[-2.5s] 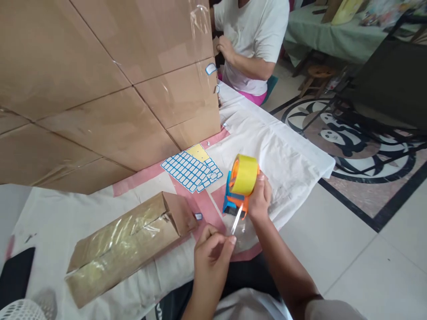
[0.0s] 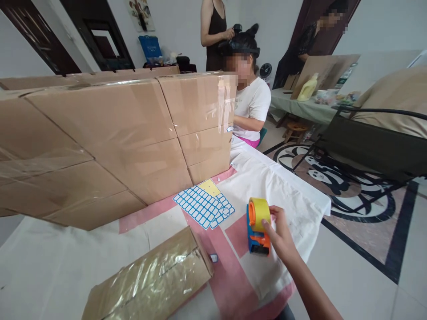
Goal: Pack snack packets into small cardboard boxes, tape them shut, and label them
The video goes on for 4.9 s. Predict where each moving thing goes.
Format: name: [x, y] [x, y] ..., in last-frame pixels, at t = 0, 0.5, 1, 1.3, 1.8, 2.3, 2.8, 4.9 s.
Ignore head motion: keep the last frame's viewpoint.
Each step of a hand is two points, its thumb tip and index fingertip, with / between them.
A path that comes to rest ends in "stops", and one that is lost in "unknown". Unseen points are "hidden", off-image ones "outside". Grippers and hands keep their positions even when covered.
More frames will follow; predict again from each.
small cardboard box: [152, 283] [152, 283] [152, 283] [145, 294] [128, 304] [133, 300] [142, 291] [279, 165]
small blue-edged white label: [213, 258] [213, 258] [213, 258] [213, 258] [213, 258] [205, 252] [195, 258] hidden
strip of clear tape: hidden hidden outside [169, 279] hidden hidden hidden hidden
right hand: [265, 219]/[268, 212] outside [176, 293]/[191, 289] [170, 257]/[177, 253] [214, 250]/[206, 246] [208, 247]/[205, 253] [194, 261]/[189, 254] [297, 197]/[294, 185]

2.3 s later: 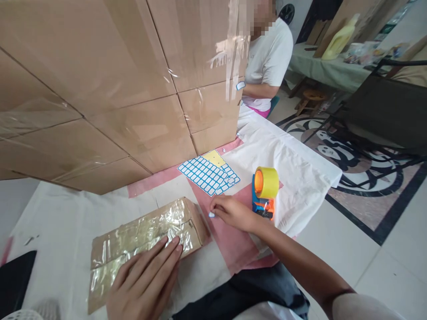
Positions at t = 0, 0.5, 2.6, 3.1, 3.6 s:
small cardboard box: [148, 249] [153, 244] [296, 131] [269, 127] [259, 121]
small blue-edged white label: [212, 214] [202, 219] hidden hidden hidden
left hand: [175, 260]/[183, 246] [170, 256]/[181, 247] [260, 117]/[260, 119] [247, 139]/[244, 138] [3, 206]/outside
right hand: [214, 211]/[212, 216] [201, 221]/[197, 215] [312, 166]/[310, 153] [271, 157]/[281, 139] unknown

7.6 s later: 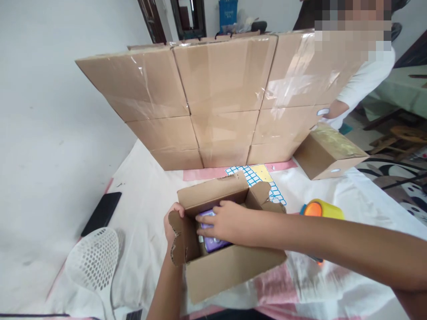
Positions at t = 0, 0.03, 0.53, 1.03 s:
small cardboard box: [227, 240] [227, 240] [227, 232] [235, 233]
purple packet: [215, 231] [216, 231] [224, 225] [226, 240]
left hand: [184, 212]/[181, 214] [184, 212]/[181, 214] [191, 214]/[186, 200] [193, 211]/[190, 217]
right hand: [220, 231]/[202, 233] [220, 229]/[200, 229] [253, 242]/[238, 229] [277, 242]/[272, 220]

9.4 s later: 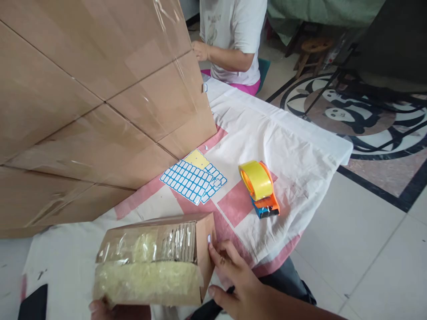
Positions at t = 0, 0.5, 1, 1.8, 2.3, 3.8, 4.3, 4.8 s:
small cardboard box: [155, 264] [294, 109] [252, 111] [230, 100] stops
small cardboard box: hidden hidden hidden outside outside hidden hidden [162, 279]
pink and white packet: hidden hidden hidden hidden outside [18, 287] [136, 277] hidden
small blue-edged white label: [209, 240] hidden hidden [239, 111] stops
left hand: [100, 292]/[111, 253] [234, 99]/[232, 92] [233, 105]/[226, 103] [103, 231]/[118, 225] unknown
right hand: [211, 295]/[207, 244] [313, 163]/[306, 153] [265, 143]/[273, 121] [230, 135]/[231, 134] [75, 256]/[75, 251] [45, 267]/[40, 267] [210, 248]/[209, 274] unknown

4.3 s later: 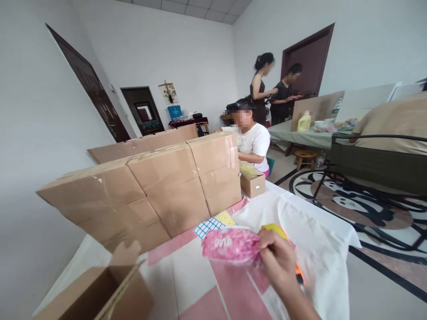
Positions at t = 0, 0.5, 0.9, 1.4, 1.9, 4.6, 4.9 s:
orange and blue tape dispenser with yellow roll: [280, 238] [280, 238] [280, 238] [280, 238] [280, 238] [287, 268] [304, 287]
small cardboard box: hidden outside outside outside outside [203, 317] [203, 317]
pink and white packet: [231, 245] [237, 232] outside outside outside hidden hidden
right hand: [258, 246]/[260, 254] [278, 226]/[284, 236] outside [248, 307]/[250, 319] [261, 312]/[236, 269] [298, 242]/[283, 248] [316, 262]/[290, 262]

